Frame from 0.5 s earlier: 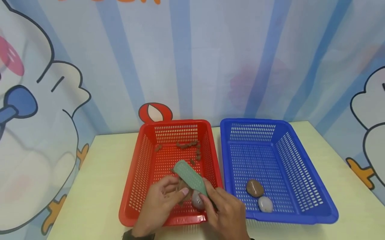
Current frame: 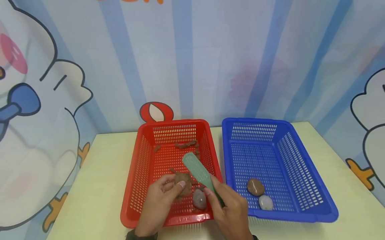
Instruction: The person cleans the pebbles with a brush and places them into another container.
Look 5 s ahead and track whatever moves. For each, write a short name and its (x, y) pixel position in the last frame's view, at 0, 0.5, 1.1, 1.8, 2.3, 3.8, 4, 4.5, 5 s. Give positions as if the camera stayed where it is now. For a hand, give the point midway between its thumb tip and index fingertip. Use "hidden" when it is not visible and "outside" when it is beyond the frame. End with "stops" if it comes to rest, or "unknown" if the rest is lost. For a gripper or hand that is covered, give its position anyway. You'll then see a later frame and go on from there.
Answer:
green scrubbing brush: (203, 175) (199, 180) (200, 179) (204, 176) (200, 180) (208, 177) (194, 189) (205, 178) (207, 179)
tan pebble coated with brown mud: (182, 184) (183, 188) (180, 180) (177, 182) (178, 185) (181, 184) (171, 191) (179, 185) (179, 184)
right hand: (207, 177) (202, 181) (204, 180) (208, 180) (205, 182) (210, 181) (202, 188) (211, 181) (210, 181)

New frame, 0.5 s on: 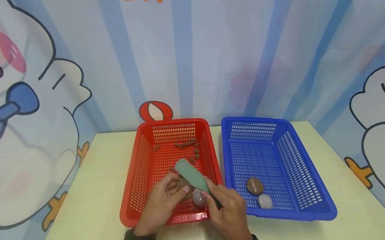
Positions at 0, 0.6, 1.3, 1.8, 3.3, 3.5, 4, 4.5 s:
green scrubbing brush: (198, 179) (199, 178) (204, 175) (199, 179) (208, 175) (193, 188) (205, 176) (206, 178)
tan pebble coated with brown mud: (182, 187) (179, 179) (177, 181) (178, 183) (180, 183) (170, 190) (179, 184) (178, 183)
left hand: (188, 176) (181, 169) (182, 174) stops
right hand: (202, 180) (204, 179) (207, 179) (205, 181) (210, 180) (202, 187) (211, 179) (210, 180)

